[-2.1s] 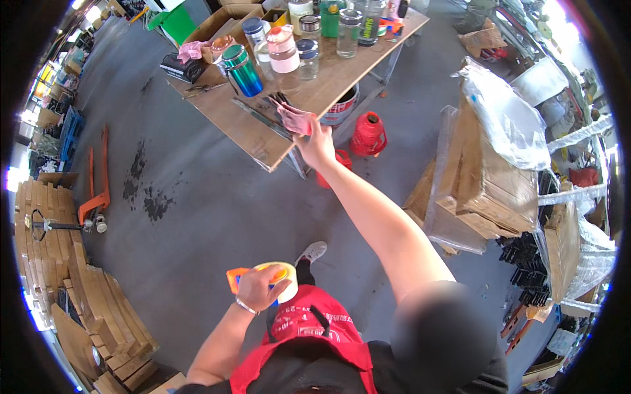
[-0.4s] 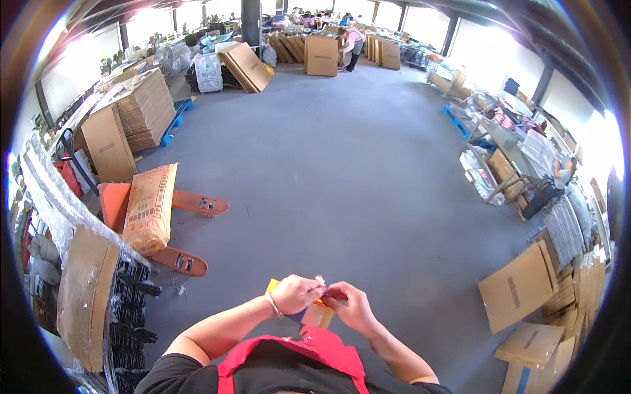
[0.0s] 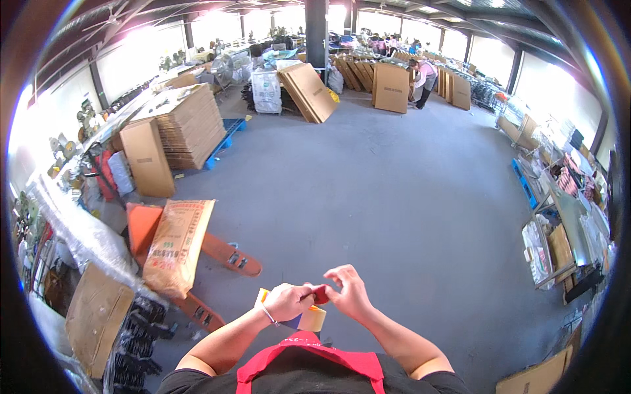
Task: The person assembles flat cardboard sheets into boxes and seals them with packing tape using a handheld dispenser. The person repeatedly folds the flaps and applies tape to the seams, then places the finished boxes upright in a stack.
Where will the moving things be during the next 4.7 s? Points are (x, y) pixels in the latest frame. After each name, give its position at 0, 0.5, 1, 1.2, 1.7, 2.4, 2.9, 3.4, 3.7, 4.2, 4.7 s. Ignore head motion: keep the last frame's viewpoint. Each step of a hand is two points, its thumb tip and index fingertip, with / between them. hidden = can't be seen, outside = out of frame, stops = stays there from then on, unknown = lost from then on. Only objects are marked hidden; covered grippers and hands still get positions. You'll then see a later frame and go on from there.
blue and orange tape dispenser: (298, 316) (341, 158) (331, 101) (334, 92) (335, 75) (334, 62) (332, 59) (328, 53) (325, 52) (329, 50) (330, 50)
pink and black work glove: (319, 294) (352, 149) (336, 98) (341, 90) (345, 72) (342, 56) (337, 55) (335, 52) stops
left hand: (314, 298)/(310, 300) (353, 146)/(350, 152) (345, 100)/(342, 102) (348, 92)/(343, 94) (345, 75)/(342, 77) (343, 62)/(341, 63) (341, 59)/(339, 60) (331, 52)/(330, 51) stops
right hand: (331, 284)/(329, 276) (353, 152)/(352, 152) (339, 103)/(339, 103) (345, 90)/(339, 94) (345, 72)/(343, 71) (342, 54)/(341, 53) (336, 55)/(334, 54) (333, 55)/(331, 53) (332, 52)/(330, 50) (334, 52)/(332, 51) (336, 53)/(335, 51)

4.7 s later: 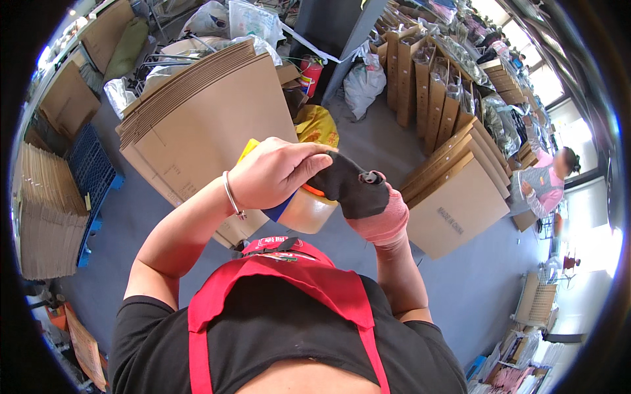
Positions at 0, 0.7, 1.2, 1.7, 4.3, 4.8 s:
blue and orange tape dispenser: (293, 197) (293, 197) (296, 186) (295, 157) (337, 161) (344, 166)
pink and black work glove: (365, 195) (332, 161) (317, 142) (343, 103) hidden hidden
left hand: (327, 167)/(326, 160) (337, 208)/(324, 206) (337, 214)/(328, 211) (338, 151)/(329, 138) (357, 123)/(340, 134) (361, 134)/(360, 133)
right hand: (342, 196)/(344, 182) (324, 156)/(319, 141) (304, 113)/(293, 104) (358, 78)/(347, 69) (418, 107)/(404, 73) (389, 95)/(384, 81)

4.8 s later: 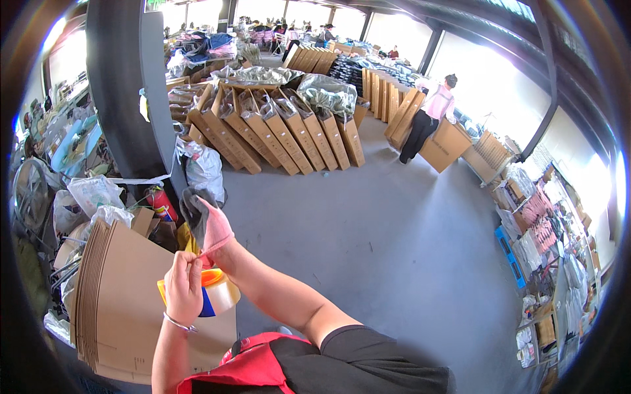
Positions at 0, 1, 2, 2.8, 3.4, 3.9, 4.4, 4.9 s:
blue and orange tape dispenser: (207, 294) (191, 275) (197, 301) (188, 300) (204, 321) (167, 347) (143, 284) (161, 279)
left hand: (195, 261)/(195, 261) (202, 244)/(193, 227) (198, 259)/(192, 268) (208, 276)/(201, 271) (225, 305)/(220, 301) (155, 319)/(151, 314) (145, 308)/(145, 309) (158, 289)/(152, 292)
right hand: (199, 196)/(189, 188) (211, 185)/(192, 172) (162, 245)/(170, 242) (188, 252)/(176, 230) (176, 297)/(173, 287) (168, 347)/(139, 308) (157, 282)/(155, 281) (170, 272)/(169, 278)

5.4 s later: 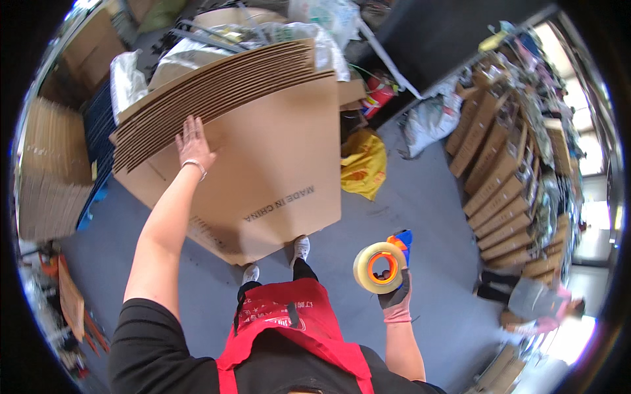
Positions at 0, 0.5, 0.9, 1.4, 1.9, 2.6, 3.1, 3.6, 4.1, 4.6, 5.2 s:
blue and orange tape dispenser: (385, 264) (355, 371) outside outside outside outside outside (383, 393) (383, 381) (408, 387) (378, 371)
brown cardboard box: (251, 172) (294, 228) (327, 338) (324, 364) (332, 361) (333, 362) (332, 349) (317, 348) (328, 341) (328, 339) (321, 336)
left hand: (215, 152)/(196, 117) (248, 220)/(241, 212) (293, 357)/(288, 350) (302, 384)/(313, 382) (297, 323)/(295, 320) (278, 302)/(297, 294) (266, 322)/(285, 295) (261, 354)/(271, 307) (294, 323)/(311, 320) (279, 344)/(314, 340) (285, 342)/(309, 337)
right hand: (404, 267)/(393, 263) (365, 385)/(379, 362) outside outside outside outside outside/(386, 393) outside/(367, 389) (367, 383)/(370, 384) (408, 387)/(412, 382) (342, 385)/(350, 376)

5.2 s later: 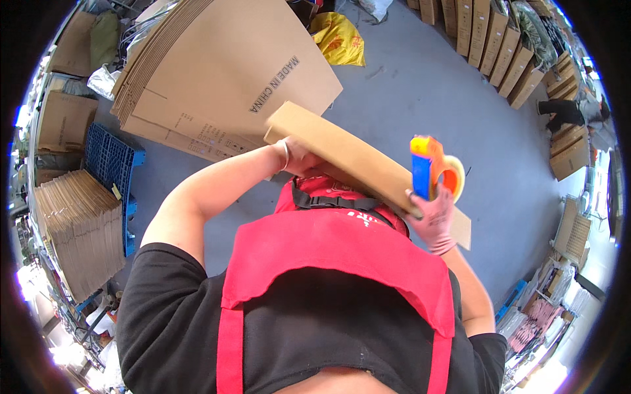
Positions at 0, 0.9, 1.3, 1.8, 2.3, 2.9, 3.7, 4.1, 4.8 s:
blue and orange tape dispenser: (434, 172) (479, 181) (459, 167) (478, 153) (446, 139) (430, 129) (340, 120) (437, 105) (442, 116)
brown cardboard box: (360, 169) (345, 175) (347, 184) (347, 168) (343, 193) (343, 192) (349, 164) (334, 170) (351, 185)
left hand: (319, 175)/(340, 158) (333, 198)/(367, 178) (362, 219)/(382, 184) (394, 192)/(415, 160) (395, 201)/(411, 172) (413, 191)/(422, 161) (410, 173)/(405, 147) (399, 175)/(407, 146) (410, 75)/(419, 92)
right hand: (406, 213)/(408, 192) (489, 200)/(492, 184) (471, 183)/(471, 168) (488, 175)/(487, 158) (466, 146)/(457, 133) (449, 128)/(436, 125) (364, 97)/(346, 103) (458, 104)/(446, 98) (467, 126)/(458, 111)

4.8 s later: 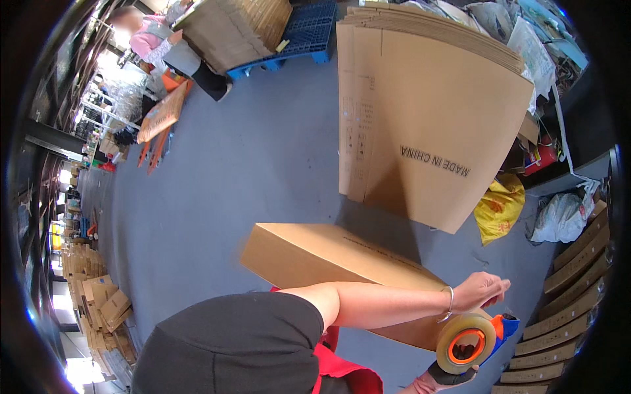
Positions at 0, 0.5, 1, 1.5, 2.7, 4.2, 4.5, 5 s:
blue and orange tape dispenser: (473, 342) (429, 384) (424, 372) (431, 369) (425, 368) (411, 366) (427, 386) (483, 377)
brown cardboard box: (360, 276) (360, 276) (360, 276) (360, 276) (369, 286) (381, 294) (385, 293) (404, 320)
left hand: (509, 290)/(494, 308) (475, 353)/(460, 358) (456, 345)/(449, 347) (460, 336)/(455, 338) (448, 291)/(452, 261) (411, 332)/(461, 321) (422, 333)/(465, 316) (467, 356)/(469, 357)
right hand: (470, 372)/(482, 356) outside (384, 390)/(424, 382) (394, 381)/(434, 377) (402, 380)/(430, 372) (416, 355)/(431, 348) (426, 386)/(444, 369) outside/(495, 376)

